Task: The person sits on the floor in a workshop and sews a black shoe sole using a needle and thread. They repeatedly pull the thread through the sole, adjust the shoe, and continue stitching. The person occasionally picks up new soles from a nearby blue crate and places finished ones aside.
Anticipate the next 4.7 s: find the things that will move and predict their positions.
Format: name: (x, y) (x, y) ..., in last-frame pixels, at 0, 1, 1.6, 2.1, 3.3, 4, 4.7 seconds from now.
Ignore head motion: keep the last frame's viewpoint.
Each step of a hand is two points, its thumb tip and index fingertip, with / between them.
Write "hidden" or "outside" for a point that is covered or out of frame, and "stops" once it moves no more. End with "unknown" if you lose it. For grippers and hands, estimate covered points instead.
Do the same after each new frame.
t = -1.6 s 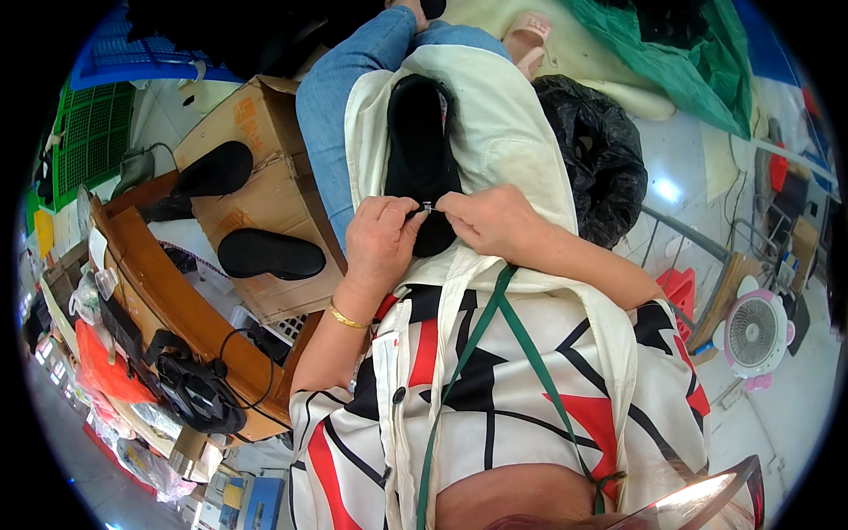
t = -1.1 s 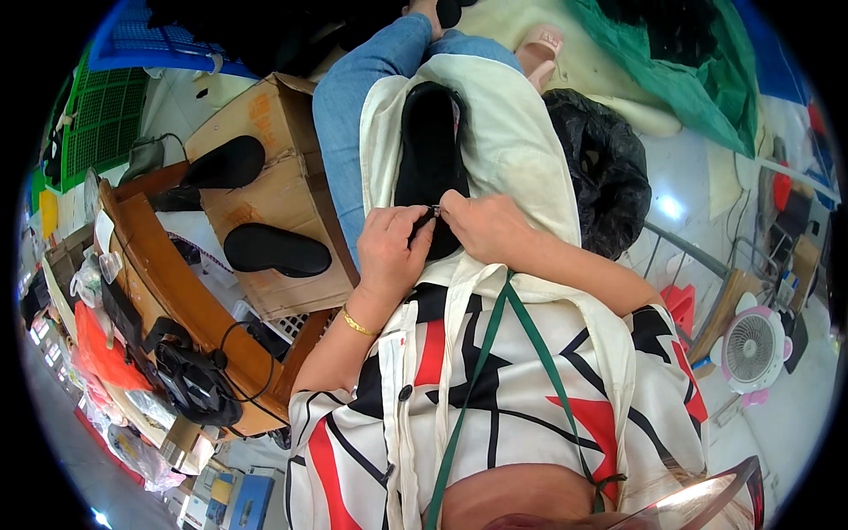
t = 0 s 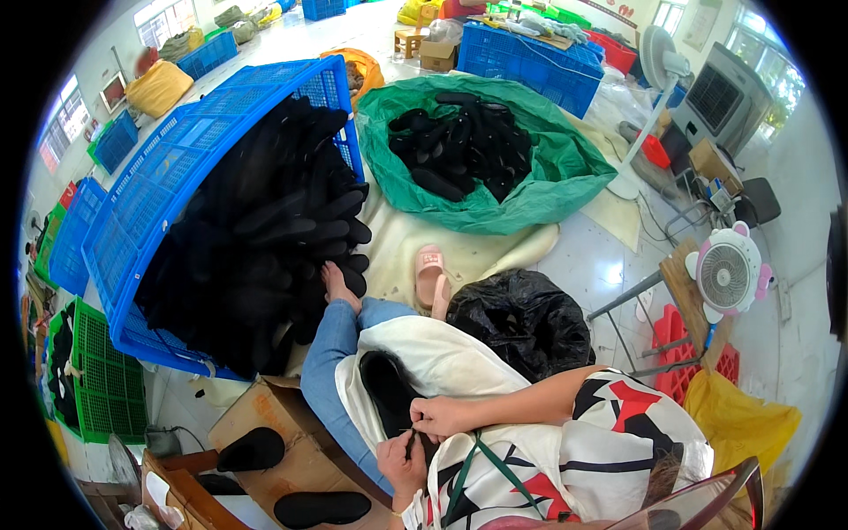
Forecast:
black cloth shoe: (395, 403) (386, 386) (399, 406) (400, 409) (383, 408) (370, 426) (381, 425)
sewing needle with thread: hidden hidden (388, 377) (376, 364) (398, 354) (398, 374) (332, 404)
left hand: (418, 438)/(411, 434) (423, 441)/(417, 434) (416, 439)/(411, 431) (414, 437)/(412, 430) (384, 448)/(370, 458) (303, 391)/(293, 390) (327, 398)/(329, 410)
right hand: (416, 426)/(418, 422) (384, 426)/(389, 420) (392, 377)/(396, 386) (380, 363)/(384, 373) (404, 354)/(410, 361) (410, 377)/(402, 370) (338, 390)/(335, 390)

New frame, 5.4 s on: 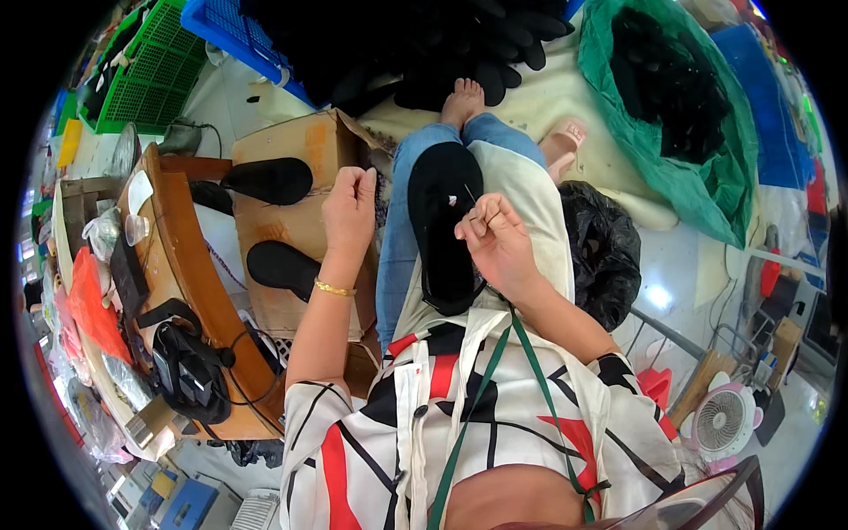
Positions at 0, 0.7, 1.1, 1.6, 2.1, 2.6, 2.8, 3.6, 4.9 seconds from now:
black cloth shoe: (445, 231) (445, 231) (432, 242) (451, 244) (453, 223) (441, 229) stops
sewing needle with thread: (470, 196) (421, 175) (439, 193) (465, 196) (447, 242) (465, 220) (448, 201) (429, 202) (430, 196)
left hand: (375, 173)/(368, 183) (403, 163)/(379, 184) (411, 168)/(393, 186) (430, 177)/(407, 181) (454, 190)/(422, 177) (431, 181)/(412, 176) (421, 187)/(412, 190) stops
right hand: (498, 203)/(491, 213) (427, 184)/(426, 193) (444, 201)/(439, 209) (466, 212)/(464, 212) (459, 265)/(460, 257) (473, 233)/(471, 218) (457, 213)/(452, 215) (440, 214)/(439, 211) (442, 208)/(447, 203)

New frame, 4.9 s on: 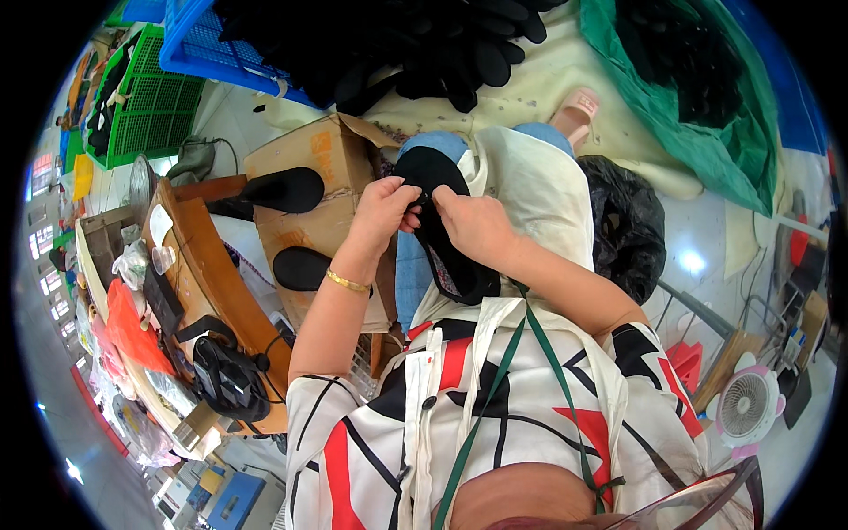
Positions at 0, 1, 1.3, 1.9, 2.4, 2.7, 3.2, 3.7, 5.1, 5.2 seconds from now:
black cloth shoe: (443, 236) (447, 237) (444, 236) (446, 224) (446, 222) (451, 225) (450, 227) (454, 243) (467, 287) (463, 294)
sewing needle with thread: (429, 199) (412, 180) (410, 182) (456, 154) (523, 131) (489, 162) (474, 148) (426, 167) hidden hidden
left hand: (417, 188)/(416, 195) (412, 185)/(413, 193) (401, 181)/(411, 190) (416, 180)/(419, 193) (416, 180)/(417, 192) (422, 186)/(420, 176) (426, 209)/(424, 184) (431, 207)/(420, 178) (463, 235)/(469, 223) (464, 242)/(469, 231)
right hand: (442, 210)/(447, 203) (421, 185)/(423, 182) (416, 191)/(424, 184) (454, 151)/(457, 164) (521, 125)/(523, 128) (494, 175)/(498, 169) (477, 163)/(487, 150) (430, 151)/(424, 155) (500, 253)/(492, 270) (498, 261)/(491, 277)

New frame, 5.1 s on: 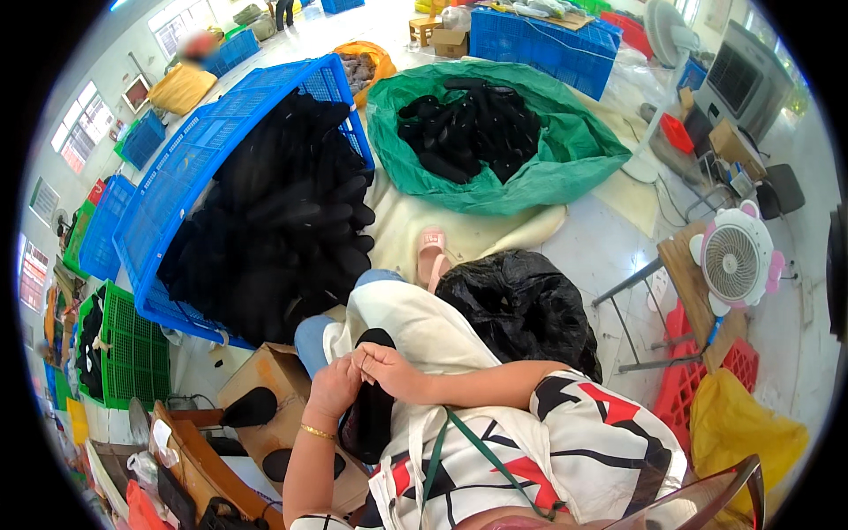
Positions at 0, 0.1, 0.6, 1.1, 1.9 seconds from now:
left hand: (359, 374)/(356, 363) (364, 379)/(362, 370) (384, 379)/(385, 367) (375, 369)/(373, 374) (379, 379)/(375, 382)
right hand: (356, 357)/(361, 372) (361, 364)/(366, 378) (379, 386)/(384, 392) (382, 370)/(387, 369) (395, 366)/(393, 363)

